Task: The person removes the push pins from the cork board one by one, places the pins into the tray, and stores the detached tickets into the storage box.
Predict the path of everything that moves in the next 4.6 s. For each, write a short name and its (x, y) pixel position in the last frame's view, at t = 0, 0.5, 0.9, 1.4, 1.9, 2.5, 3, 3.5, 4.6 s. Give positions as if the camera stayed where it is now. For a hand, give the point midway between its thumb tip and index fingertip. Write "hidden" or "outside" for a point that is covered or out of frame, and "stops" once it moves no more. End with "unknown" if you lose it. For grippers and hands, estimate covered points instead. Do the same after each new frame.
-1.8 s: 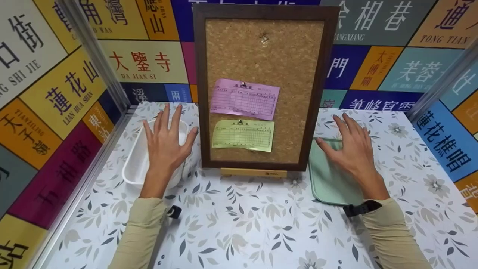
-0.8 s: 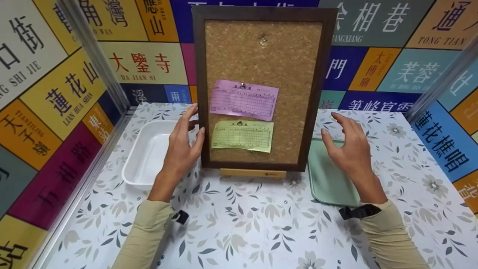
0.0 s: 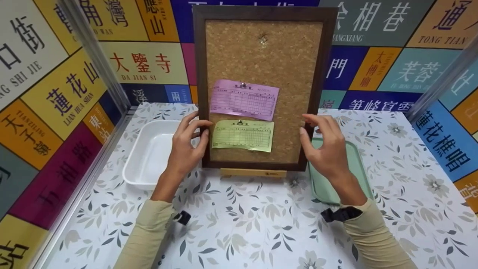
right hand: (307, 120) (279, 123) (260, 124) (248, 123) (246, 121) (246, 121) (246, 121) (246, 122) (244, 126)

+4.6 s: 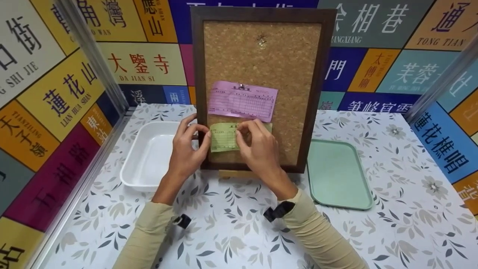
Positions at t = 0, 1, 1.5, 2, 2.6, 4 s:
yellow-green paper ticket: (235, 138) (231, 135) (226, 132) (216, 130) (203, 126) (167, 145)
small metal push pin: (237, 130) (254, 131) (273, 136) (296, 138) (323, 139) (330, 149)
left hand: (214, 130) (206, 128) (199, 124) (190, 118) (176, 112) (156, 115)
right hand: (243, 128) (261, 129) (279, 134) (302, 136) (329, 135) (335, 146)

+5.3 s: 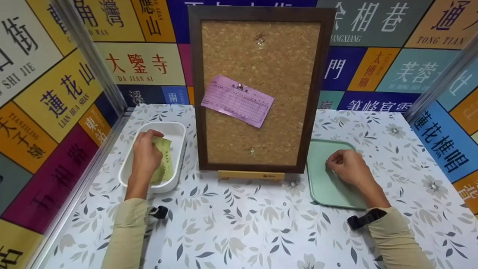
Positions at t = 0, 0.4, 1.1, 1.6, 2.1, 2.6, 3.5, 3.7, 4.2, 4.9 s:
left hand: (161, 139) (163, 139) (165, 137) (165, 134) (170, 126) (181, 117) (204, 110) (207, 106) (212, 100) (214, 106)
right hand: (334, 160) (334, 161) (333, 162) (333, 158) (334, 151) (332, 141) (318, 124) (312, 122) (299, 121) (280, 114)

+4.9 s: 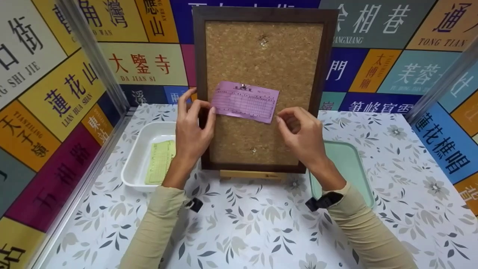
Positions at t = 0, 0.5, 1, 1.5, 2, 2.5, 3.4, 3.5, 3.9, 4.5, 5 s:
right hand: (282, 114) (272, 105) (263, 101) (255, 95) (250, 89) (250, 87) (249, 85) (249, 86) (248, 87) (249, 90) (255, 89)

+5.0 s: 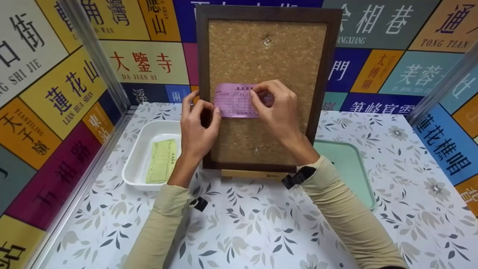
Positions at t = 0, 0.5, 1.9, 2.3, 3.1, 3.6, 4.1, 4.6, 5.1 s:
pink paper ticket: (244, 101) (242, 101) (227, 102) (215, 113) (205, 118) (188, 131) (174, 135) (167, 142) (168, 149)
small metal push pin: (252, 91) (265, 95) (325, 109) (333, 116) (340, 129) (341, 131) (338, 136) (336, 141) (335, 147)
left hand: (221, 107) (216, 107) (198, 104) (192, 104) (179, 104) (175, 104) (167, 105) (159, 112) (160, 120)
right hand: (258, 89) (270, 92) (330, 107) (339, 113) (344, 126) (345, 128) (342, 133) (341, 138) (340, 144)

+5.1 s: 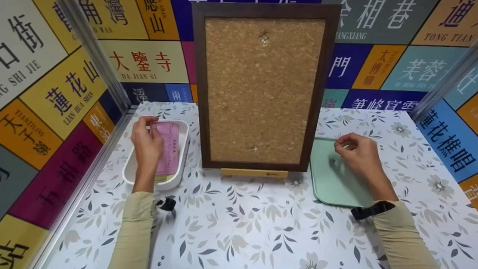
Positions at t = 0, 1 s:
small metal push pin: (335, 144) (338, 158)
left hand: (160, 120) (169, 129)
right hand: (341, 141) (343, 156)

